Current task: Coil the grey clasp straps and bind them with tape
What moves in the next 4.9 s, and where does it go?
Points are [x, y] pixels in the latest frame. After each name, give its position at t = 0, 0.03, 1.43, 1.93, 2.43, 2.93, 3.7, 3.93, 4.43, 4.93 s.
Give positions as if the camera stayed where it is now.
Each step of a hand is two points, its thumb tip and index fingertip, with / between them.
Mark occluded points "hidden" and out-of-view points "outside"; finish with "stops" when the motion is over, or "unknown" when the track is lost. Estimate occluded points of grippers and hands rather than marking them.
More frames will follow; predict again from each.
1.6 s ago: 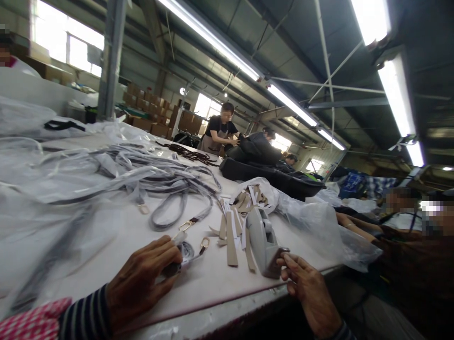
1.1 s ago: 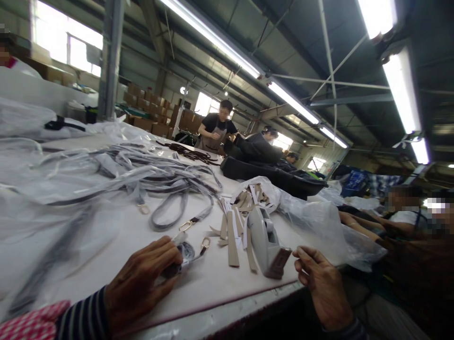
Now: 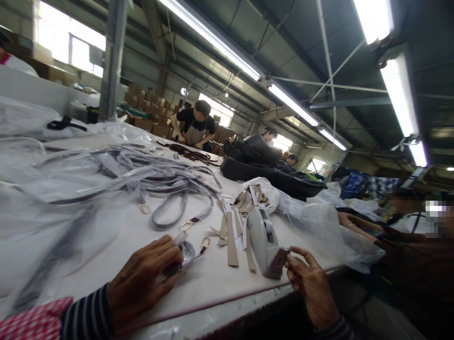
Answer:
grey clasp strap in plastic sleeve: [182, 254] [183, 254] [182, 254] [184, 253] [174, 247] [183, 259] [183, 255] stops
left hand: [173, 264]/[177, 272] [173, 265]/[177, 272] [173, 265]/[177, 272] [176, 264]/[178, 268] [178, 250]/[173, 246] [177, 274]/[174, 277] [173, 270]/[174, 275] [172, 271]/[174, 271] [175, 270]/[173, 274] [179, 270]/[173, 272]
right hand: [289, 252]/[291, 249] [289, 252]/[291, 249] [281, 262]/[282, 265] [282, 278]/[282, 287] [212, 306]/[211, 316] [263, 259]/[262, 262] [284, 244]/[283, 248] [284, 243]/[283, 247] [286, 243]/[288, 248] [286, 258]/[291, 265]

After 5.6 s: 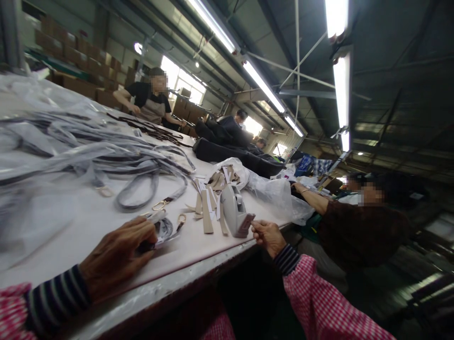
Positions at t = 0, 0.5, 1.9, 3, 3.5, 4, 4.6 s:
grey clasp strap in plastic sleeve: [160, 230] [160, 220] [141, 219] [137, 212] [141, 211] [139, 216] [146, 209]
left hand: [153, 245]/[149, 248] [159, 244]/[161, 254] [140, 226]/[141, 230] [134, 221]/[131, 222] [140, 207]/[125, 208] [138, 203]/[129, 205] [153, 214]/[151, 207]
right hand: [250, 221]/[254, 225] [202, 236]/[207, 245] [145, 216]/[164, 215] [136, 210]/[143, 209] [144, 211]/[150, 198] [159, 209]/[155, 197] [156, 204]/[153, 206]

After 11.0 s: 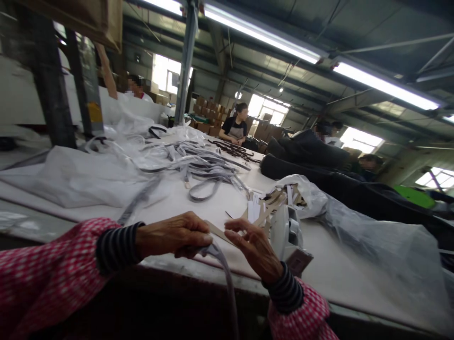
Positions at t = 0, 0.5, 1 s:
grey clasp strap in plastic sleeve: [224, 264] [224, 275] [228, 264]
left hand: [219, 242]/[197, 254] [198, 253]/[199, 251] [218, 244]/[220, 234]
right hand: [226, 233]/[225, 231] [231, 259]/[236, 280] [229, 241]/[230, 262]

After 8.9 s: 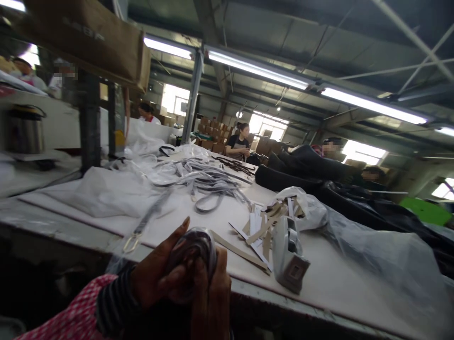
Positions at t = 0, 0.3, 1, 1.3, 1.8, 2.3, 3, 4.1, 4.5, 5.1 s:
grey clasp strap in plastic sleeve: [193, 257] [190, 251] [175, 265] [176, 234] [184, 246] [188, 234] [192, 228] [192, 224] [196, 223] [192, 220]
beige paper strip: [241, 253] [241, 253] [241, 253] [241, 253] [241, 253] [241, 253] [241, 253] [235, 245] [236, 233] [232, 241]
right hand: [200, 267]/[203, 257] [202, 243]/[198, 252] [189, 257]/[189, 250] [188, 238]/[185, 229] [196, 262]/[192, 248] [193, 241]/[191, 242] [195, 240]/[194, 235] [245, 249]/[242, 254] [245, 240]/[242, 246] [242, 245]/[241, 252]

